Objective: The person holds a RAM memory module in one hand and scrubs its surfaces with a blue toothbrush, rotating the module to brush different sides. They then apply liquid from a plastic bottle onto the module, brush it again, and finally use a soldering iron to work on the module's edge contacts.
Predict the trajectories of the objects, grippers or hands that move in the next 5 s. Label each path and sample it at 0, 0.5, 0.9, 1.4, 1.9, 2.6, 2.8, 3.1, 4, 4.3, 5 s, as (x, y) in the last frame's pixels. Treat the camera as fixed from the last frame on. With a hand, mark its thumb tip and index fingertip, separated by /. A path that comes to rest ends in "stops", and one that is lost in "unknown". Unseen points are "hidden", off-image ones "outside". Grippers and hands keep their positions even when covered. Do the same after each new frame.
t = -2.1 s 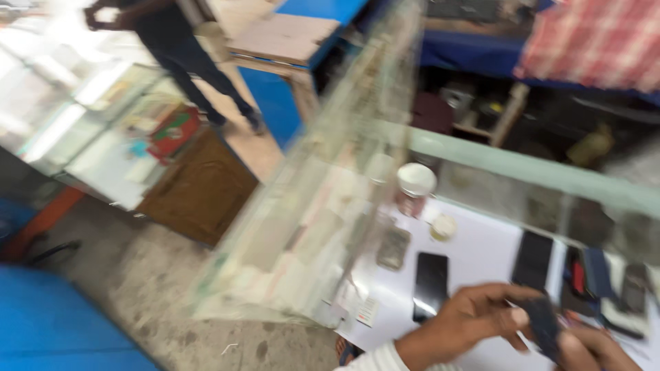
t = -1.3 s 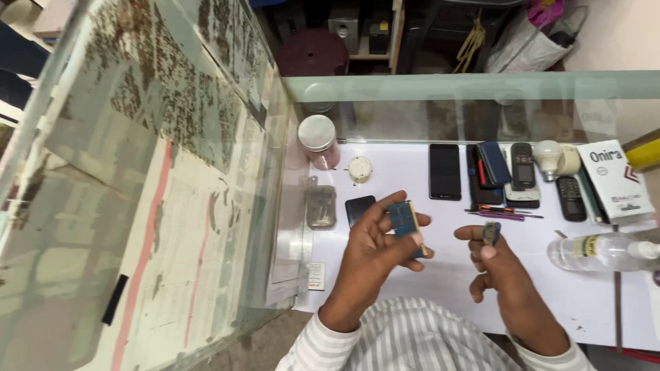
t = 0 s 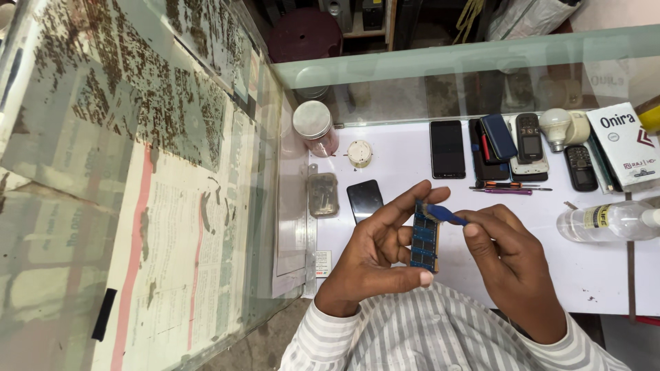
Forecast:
blue RAM memory module: (424, 238) (425, 242) (413, 228) (415, 243) (406, 245) (403, 242) (405, 242) (398, 228) (385, 218) (372, 221) (384, 240)
blue toothbrush: (469, 225) (470, 223) (459, 264) (476, 234) (467, 233) (466, 230) (467, 223) (448, 262) (521, 223) (479, 233) (481, 232)
left hand: (426, 278)/(427, 183) (423, 282)/(426, 197) (410, 278)/(411, 188) (404, 289)/(416, 195) (395, 291)/(411, 196) (389, 286)/(406, 192) (391, 287)/(407, 191) (387, 279)/(400, 188) (351, 230)/(392, 186) (351, 223)/(377, 198) (383, 266)/(378, 206)
right hand: (469, 228)/(455, 215) (466, 227)/(458, 219) (448, 262)/(438, 252) (463, 233)/(458, 223) (457, 236)/(450, 225) (457, 234)/(450, 222) (461, 225)/(459, 213) (442, 262)/(432, 248) (512, 234)/(515, 224) (476, 237)/(479, 231) (634, 220)/outside

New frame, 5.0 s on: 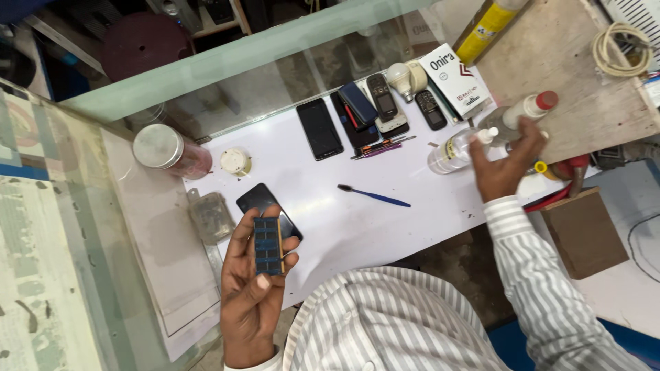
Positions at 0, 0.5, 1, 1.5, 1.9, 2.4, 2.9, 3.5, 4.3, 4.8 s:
blue RAM memory module: (268, 245) (271, 251) (266, 219) (309, 191) (323, 194) (291, 198) (294, 209) (295, 210) (273, 222) (264, 234)
clear plastic spray bottle with yellow label: (459, 150) (453, 152) (447, 149) (344, 210) (259, 266) (305, 266) (304, 270) (303, 266) (383, 190) (454, 155)
left hand: (270, 274)/(254, 213) (267, 279)/(257, 211) (257, 239)/(260, 187) (288, 200)/(307, 175) (299, 194)/(332, 181) (305, 238)/(270, 160) (323, 257)/(275, 176) (326, 253)/(279, 182) (290, 263)/(259, 181) (257, 269)/(260, 193)
right hand: (473, 140)/(522, 118) (437, 145)/(493, 112) (434, 137)/(502, 95) (374, 192)/(446, 102) (335, 246)/(402, 138) (351, 248)/(366, 166) (337, 263)/(315, 191) (338, 264)/(315, 194) (400, 172)/(439, 117) (451, 133)/(493, 118)

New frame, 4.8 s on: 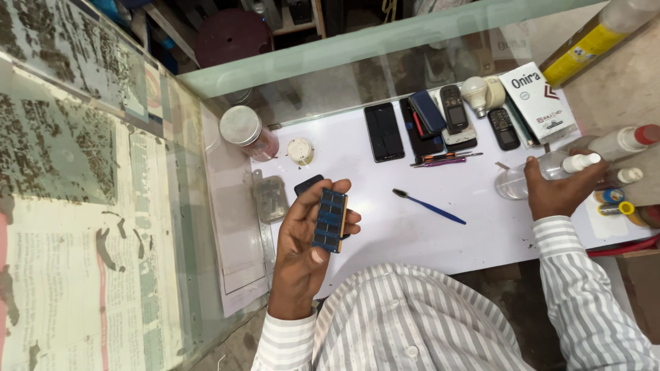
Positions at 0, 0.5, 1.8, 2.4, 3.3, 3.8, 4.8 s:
blue toothbrush: (430, 207) (430, 207) (404, 205) (388, 209) (385, 250) (392, 261) (390, 235)
clear plastic spray bottle with yellow label: (540, 175) (519, 187) stops
left hand: (323, 251)/(329, 182) (286, 230)/(344, 178) (321, 255)/(334, 170) (314, 257)/(336, 171) (317, 261)/(338, 171) (318, 258)/(334, 170) (310, 263)/(335, 173)

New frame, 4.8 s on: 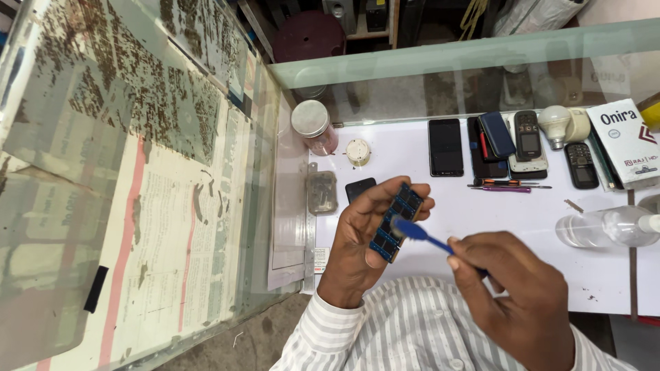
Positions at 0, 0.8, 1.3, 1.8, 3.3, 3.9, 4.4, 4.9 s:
blue RAM memory module: (397, 224) (402, 228) (405, 227) (402, 223) (397, 219) (406, 210) (437, 220) (417, 227)
blue toothbrush: (451, 249) (465, 228) (468, 228) (463, 236) (440, 254) (448, 228) (479, 210) (457, 217)
left hand: (373, 257)/(404, 178) (379, 261)/(412, 181) (385, 259)/(411, 178) (384, 256)/(406, 178) (381, 252)/(401, 177) (401, 236)/(401, 169) (441, 259)/(430, 189) (427, 270)/(420, 187)
right hand: (454, 258)/(458, 247) (466, 240)/(471, 232) (465, 242)/(470, 232) (462, 249)/(464, 240) (445, 262)/(447, 252) (449, 241)/(439, 240) (447, 229)/(455, 242) (463, 221)/(446, 222)

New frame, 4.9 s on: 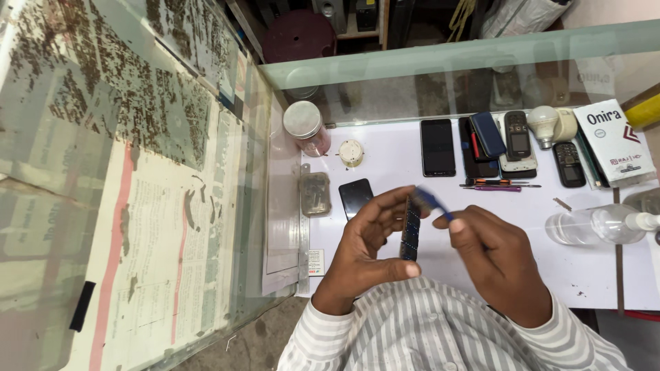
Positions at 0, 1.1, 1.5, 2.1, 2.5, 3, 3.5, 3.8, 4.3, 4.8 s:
blue RAM memory module: (410, 229) (394, 240) (386, 223) (388, 233) (385, 224) (373, 219) (375, 209) (369, 208) (372, 216) (353, 211)
blue toothbrush: (450, 217) (448, 227) (430, 262) (444, 223) (452, 261) (424, 267) (427, 266) (420, 263) (419, 256) (421, 274)
left hand: (422, 272)/(413, 188) (383, 280)/(408, 189) (377, 266)/(395, 182) (378, 267)/(400, 184) (371, 265)/(395, 181) (369, 252)/(393, 176) (366, 253)/(387, 170) (359, 250)/(382, 168) (354, 258)/(389, 173) (326, 247)/(373, 173)
right hand: (455, 221)/(439, 223) (444, 240)/(442, 224) (427, 264)/(423, 250) (441, 239)/(437, 226) (452, 270)/(442, 260) (430, 278)/(432, 261) (428, 274)/(430, 260) (426, 276)/(427, 263) (421, 266)/(423, 252) (426, 280)/(426, 271)

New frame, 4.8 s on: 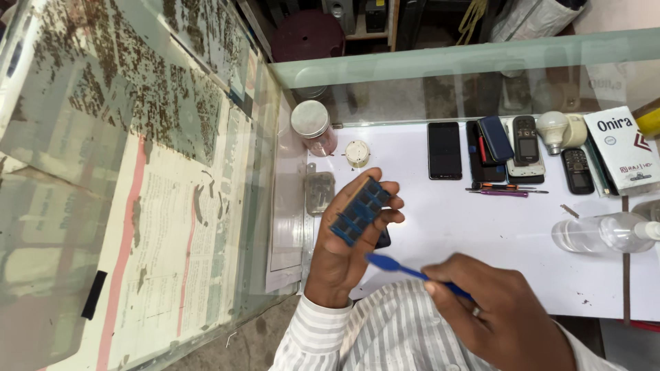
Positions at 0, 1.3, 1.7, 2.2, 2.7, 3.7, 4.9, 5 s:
blue RAM memory module: (360, 211) (408, 228) (401, 229) (393, 236) (391, 226) (381, 219) (372, 217) (372, 221)
blue toothbrush: (425, 276) (468, 239) (452, 241) (448, 244) (450, 267) (445, 263) (424, 334) (455, 305)
left hand: (332, 245)/(380, 174) (412, 245)/(417, 205) (406, 250)/(404, 203) (397, 258)/(400, 209) (389, 251)/(393, 204) (380, 240)/(385, 197) (369, 237)/(376, 195) (365, 239)/(376, 195)
right hand: (431, 282)/(430, 274) (448, 253)/(446, 227) (453, 251)/(460, 242) (449, 254)/(455, 246) (446, 271)/(450, 263) (446, 265)/(450, 256) (433, 319)/(434, 312) (450, 308)/(448, 302)

